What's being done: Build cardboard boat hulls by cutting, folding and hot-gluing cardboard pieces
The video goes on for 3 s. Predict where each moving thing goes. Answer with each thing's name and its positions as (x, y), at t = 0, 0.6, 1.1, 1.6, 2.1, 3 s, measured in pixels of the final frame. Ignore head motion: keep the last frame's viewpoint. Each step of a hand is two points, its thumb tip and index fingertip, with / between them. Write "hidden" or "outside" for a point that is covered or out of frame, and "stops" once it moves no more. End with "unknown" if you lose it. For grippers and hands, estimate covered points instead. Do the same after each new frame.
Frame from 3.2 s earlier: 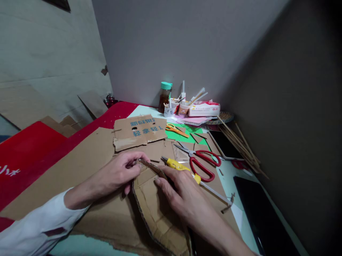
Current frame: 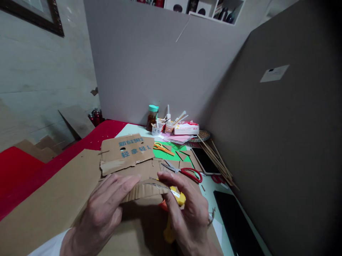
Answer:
cardboard boat hull: (143, 191) (132, 206) (132, 207) (132, 207) (123, 205) (100, 203)
left hand: (118, 199)/(144, 180) (133, 178)/(135, 170) (109, 183)/(108, 179) (98, 237)/outside (89, 231)/outside (94, 198)/(108, 188)
right hand: (169, 187)/(162, 177) (156, 194)/(158, 198) (181, 191)/(182, 200) (194, 250)/outside (133, 229)/(134, 193) (82, 237)/(101, 206)

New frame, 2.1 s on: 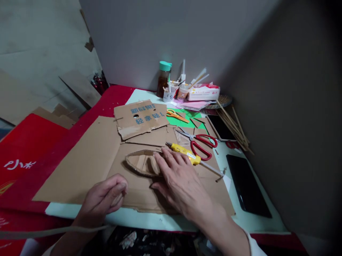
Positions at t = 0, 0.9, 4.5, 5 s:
cardboard boat hull: (146, 164) (127, 162) (148, 174) (149, 173)
left hand: (123, 179)/(124, 195) (122, 158)/(130, 150) (97, 239)/(87, 241) (145, 152)/(147, 157)
right hand: (157, 179)/(154, 155) (119, 183)/(129, 164) unknown

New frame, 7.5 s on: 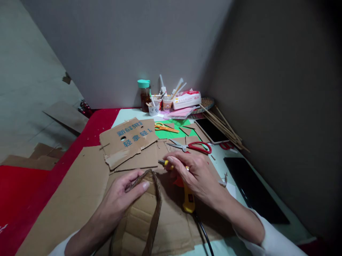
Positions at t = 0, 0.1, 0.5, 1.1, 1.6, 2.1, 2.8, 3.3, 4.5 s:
cardboard boat hull: (137, 217) (133, 211) (115, 214) (113, 219) (122, 222) (123, 223) (129, 224) (130, 226) (129, 248)
red-handled scissors: (192, 147) (192, 147) (192, 147) (192, 147) (189, 151) (195, 157) (169, 196) (168, 195) (161, 181)
left hand: (152, 181)/(153, 181) (144, 172)/(145, 167) (129, 161)/(135, 163) (127, 159)/(136, 163) (141, 169)/(148, 170) (139, 171)/(144, 174) (142, 178)/(144, 182) (142, 181)/(146, 184) (155, 190)/(150, 174)
right hand: (170, 158)/(165, 166) (174, 161)/(178, 170) (188, 166)/(191, 171) (197, 151)/(193, 149) (199, 150)/(195, 151) (193, 161)/(187, 135) (165, 210)/(161, 185) (170, 206)/(160, 179) (150, 201)/(150, 178)

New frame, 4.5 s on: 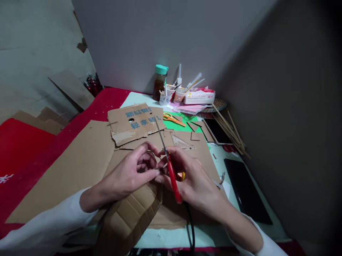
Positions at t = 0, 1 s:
cardboard boat hull: (132, 213) (147, 151)
red-handled scissors: (169, 164) (202, 146)
left hand: (162, 170)/(158, 156) (157, 156)/(151, 131)
right hand: (156, 179)/(159, 159) (184, 143)/(187, 138)

